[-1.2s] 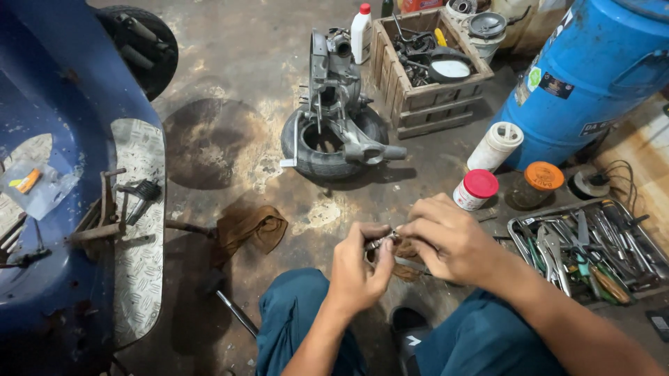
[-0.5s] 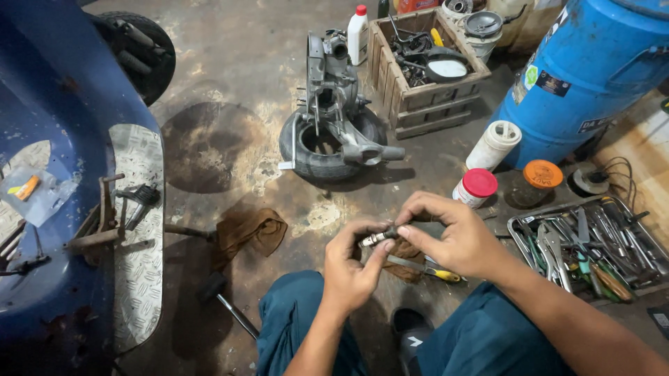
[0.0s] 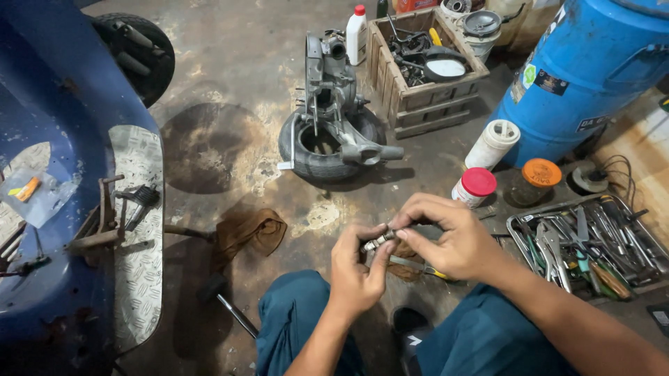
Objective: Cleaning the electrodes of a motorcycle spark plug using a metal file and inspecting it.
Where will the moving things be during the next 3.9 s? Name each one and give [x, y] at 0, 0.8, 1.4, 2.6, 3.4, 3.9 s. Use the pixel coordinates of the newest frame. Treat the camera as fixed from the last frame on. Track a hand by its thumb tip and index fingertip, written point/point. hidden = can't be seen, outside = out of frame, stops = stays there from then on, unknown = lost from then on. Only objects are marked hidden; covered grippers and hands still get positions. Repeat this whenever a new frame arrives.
left hand: [392, 245]/[381, 235] [383, 243]/[377, 234] [384, 240]/[381, 230] [377, 239]/[381, 233] [380, 245]/[377, 234] [382, 242]/[374, 237]

